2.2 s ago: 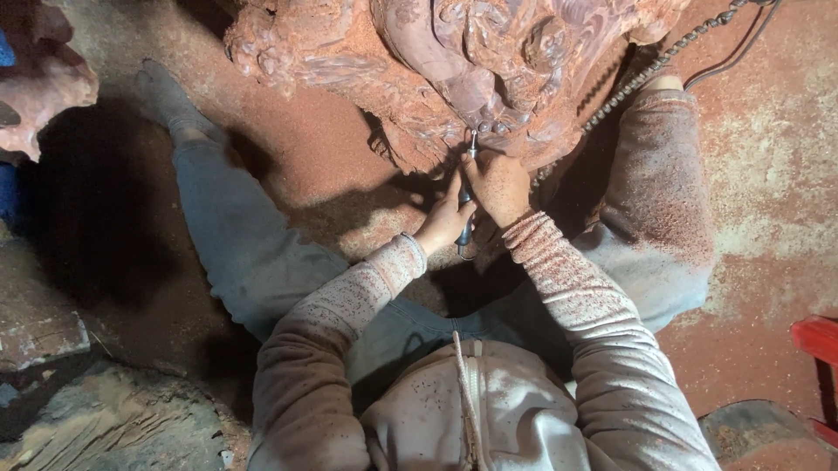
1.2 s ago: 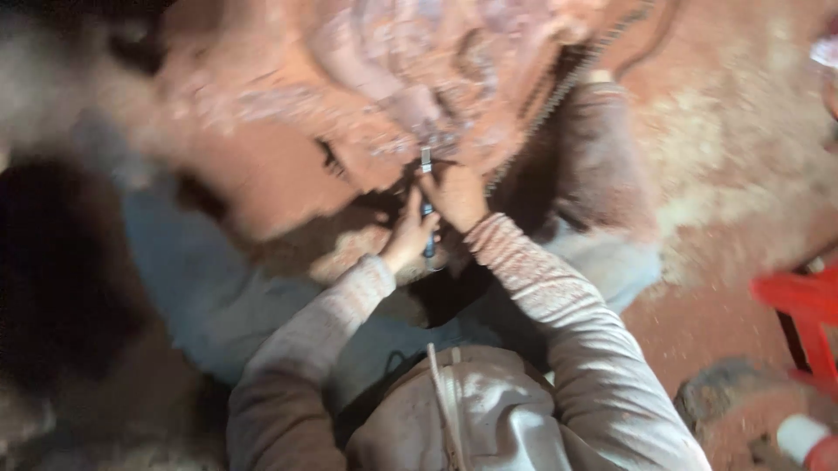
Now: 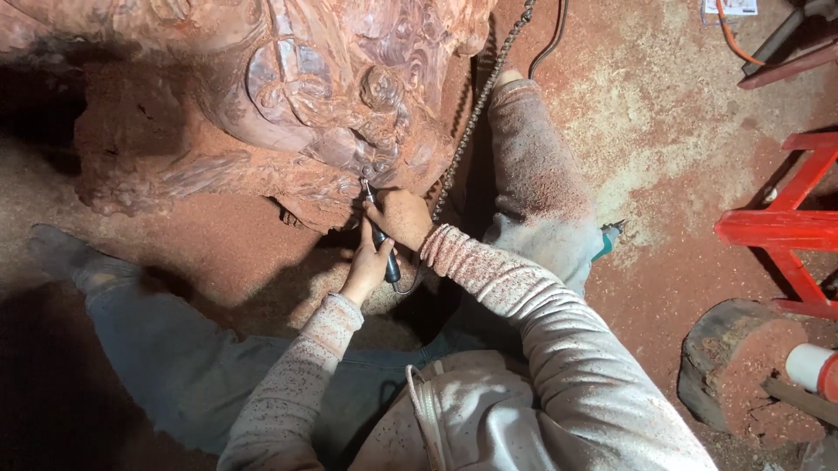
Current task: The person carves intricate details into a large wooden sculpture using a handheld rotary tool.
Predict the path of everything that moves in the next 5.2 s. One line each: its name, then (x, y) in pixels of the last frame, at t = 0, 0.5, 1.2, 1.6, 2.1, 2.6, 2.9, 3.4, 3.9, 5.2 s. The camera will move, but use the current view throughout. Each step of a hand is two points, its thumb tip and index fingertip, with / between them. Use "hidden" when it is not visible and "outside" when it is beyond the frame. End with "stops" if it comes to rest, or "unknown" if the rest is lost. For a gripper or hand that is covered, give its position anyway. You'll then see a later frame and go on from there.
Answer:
black and silver handheld rotary carving tool: (378, 233) (376, 236) (376, 229) (388, 239) (375, 217) (360, 205) (355, 209) (356, 223) (340, 225) (334, 218)
left hand: (390, 239)/(366, 214) (389, 242)/(365, 215) (393, 241)/(368, 216) (399, 238)/(381, 226) (387, 218)/(377, 213) (373, 216)/(347, 198) (375, 218)/(346, 200) (368, 223)/(349, 215) (353, 230)/(334, 216) (357, 223)/(327, 207)
right hand: (367, 206)/(382, 213) (365, 208)/(381, 214) (358, 214)/(377, 215) (360, 220)/(377, 214) (348, 202)/(369, 198) (322, 193)/(347, 192) (321, 196)/(345, 195) (321, 204)/(343, 209) (303, 202)/(322, 211) (293, 199)/(316, 204)

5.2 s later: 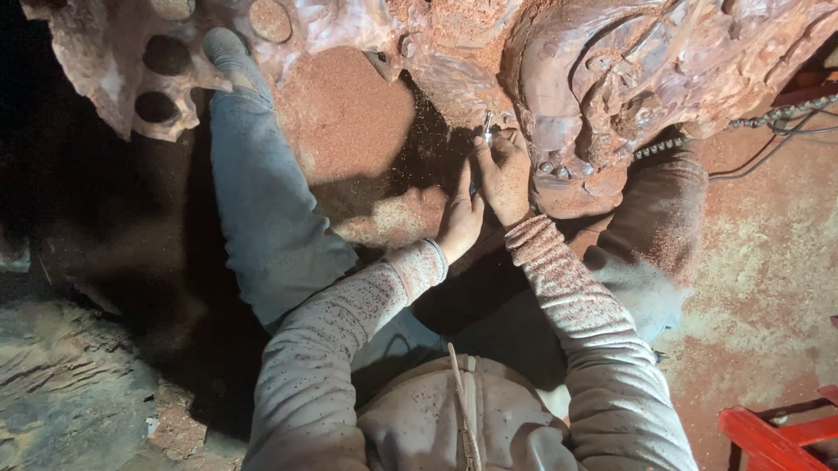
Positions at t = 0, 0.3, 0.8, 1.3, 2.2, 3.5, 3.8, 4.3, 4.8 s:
left hand: (482, 192)/(468, 158) (477, 196)/(461, 162) (477, 195)/(462, 161) (474, 204)/(461, 174) (482, 190)/(465, 160) (490, 188)/(481, 176) (491, 192)/(484, 178) stops
right hand: (475, 135)/(480, 153) (468, 137)/(474, 149) (465, 141)/(473, 151) (462, 143)/(469, 149) (470, 126)/(476, 143) (457, 137)/(468, 147) (464, 135)/(473, 145) (458, 141)/(469, 150) (468, 135)/(479, 147)

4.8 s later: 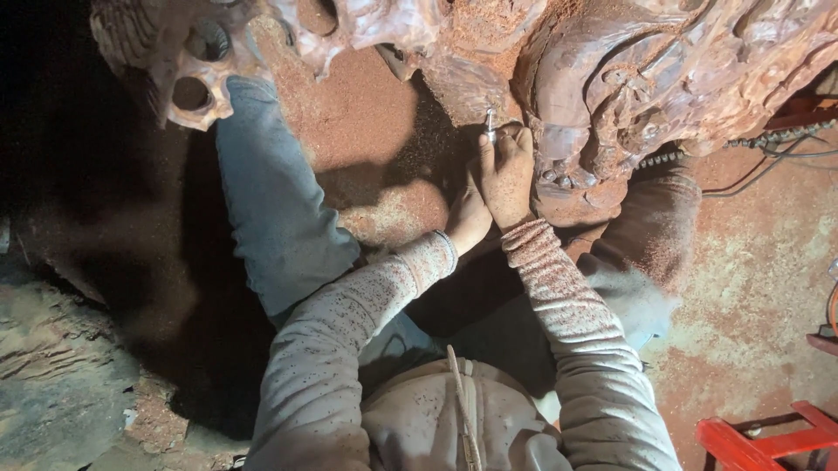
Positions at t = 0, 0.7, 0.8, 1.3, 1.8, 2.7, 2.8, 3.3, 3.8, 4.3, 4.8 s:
right hand: (480, 134)/(489, 147) (476, 134)/(483, 144) (477, 133)/(484, 144) (469, 138)/(479, 149) (462, 141)/(477, 150) (481, 137)/(488, 144) (478, 139)/(485, 145) (468, 144)/(481, 149) (470, 141)/(481, 148) (486, 128)/(492, 137) (479, 133)/(485, 136)

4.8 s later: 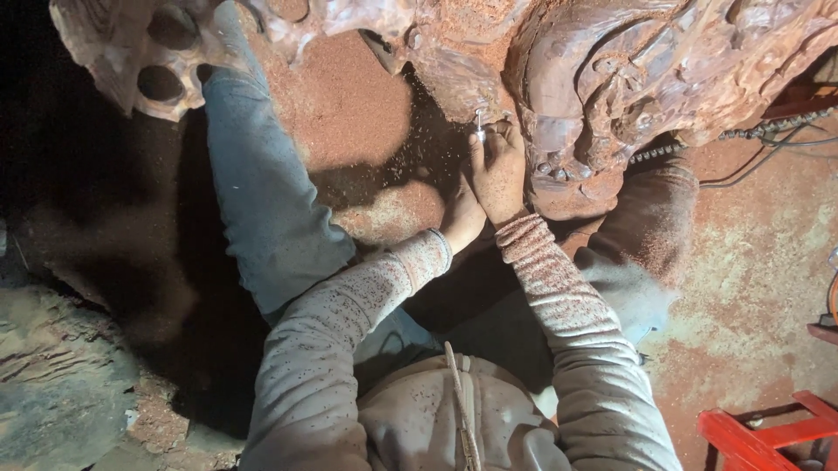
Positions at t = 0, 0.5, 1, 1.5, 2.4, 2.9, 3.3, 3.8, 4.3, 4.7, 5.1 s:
left hand: (490, 200)/(482, 177) (487, 202)/(481, 177) (496, 203)/(491, 181) (499, 202)/(495, 185) (494, 203)/(488, 193) (494, 224)/(496, 210) (492, 223)/(496, 207) (490, 224)/(492, 207) (496, 214)/(493, 194) (494, 207)/(489, 187) (494, 204)/(489, 197)
right hand: (472, 134)/(479, 137) (473, 136)/(479, 142) (468, 140)/(478, 147) (467, 142)/(479, 148) (471, 143)/(479, 143) (475, 140)/(485, 144) (484, 142)/(489, 148) (478, 142)/(487, 149) (467, 152)/(477, 155) (484, 144)/(487, 149) (472, 149)/(479, 153)

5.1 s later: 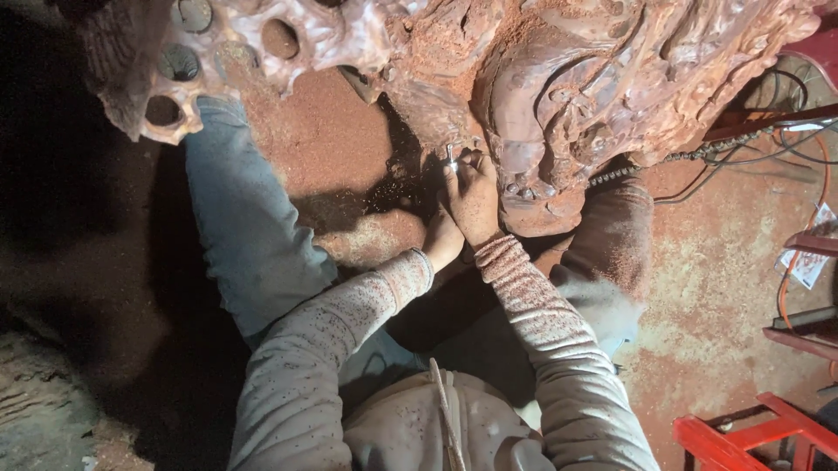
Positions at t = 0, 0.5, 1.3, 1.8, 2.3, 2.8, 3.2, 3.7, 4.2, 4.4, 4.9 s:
left hand: (468, 222)/(463, 216) (465, 223)/(462, 217) (466, 218)/(466, 217) (468, 218)/(466, 213) (466, 219)/(463, 210) (463, 217)/(459, 204) (462, 216)/(456, 204) (463, 214)/(458, 207) (464, 210)/(459, 206) stops
right hand: (445, 170)/(452, 173) (444, 169)/(449, 176) (441, 172)/(451, 181) (438, 175)/(452, 181) (437, 171)/(450, 178) (445, 157)/(452, 166) (448, 152)/(455, 158) (432, 162)/(443, 170) stops

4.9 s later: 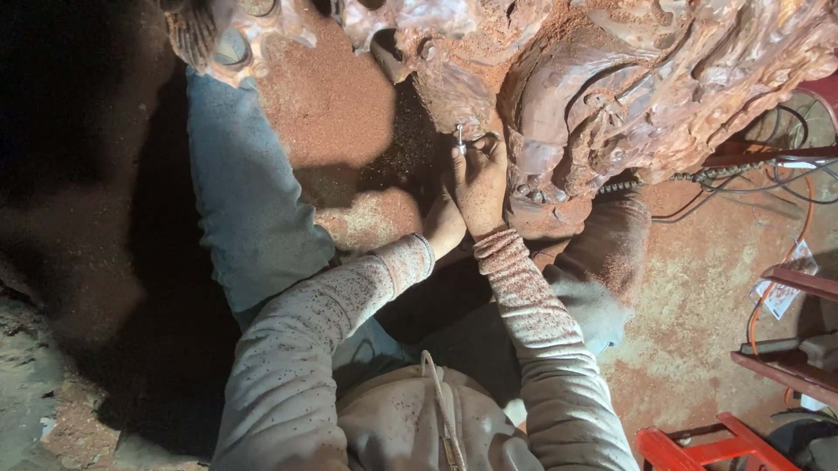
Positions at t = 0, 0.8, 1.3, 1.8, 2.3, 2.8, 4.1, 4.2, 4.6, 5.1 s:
left hand: (476, 201)/(468, 200) (477, 206)/(465, 185) (481, 210)/(472, 199) (472, 209)/(467, 208) (464, 206)/(460, 213) (461, 206)/(456, 211) (478, 204)/(478, 193) (509, 196)/(509, 185) (540, 206)/(542, 194) (452, 215)/(458, 203)

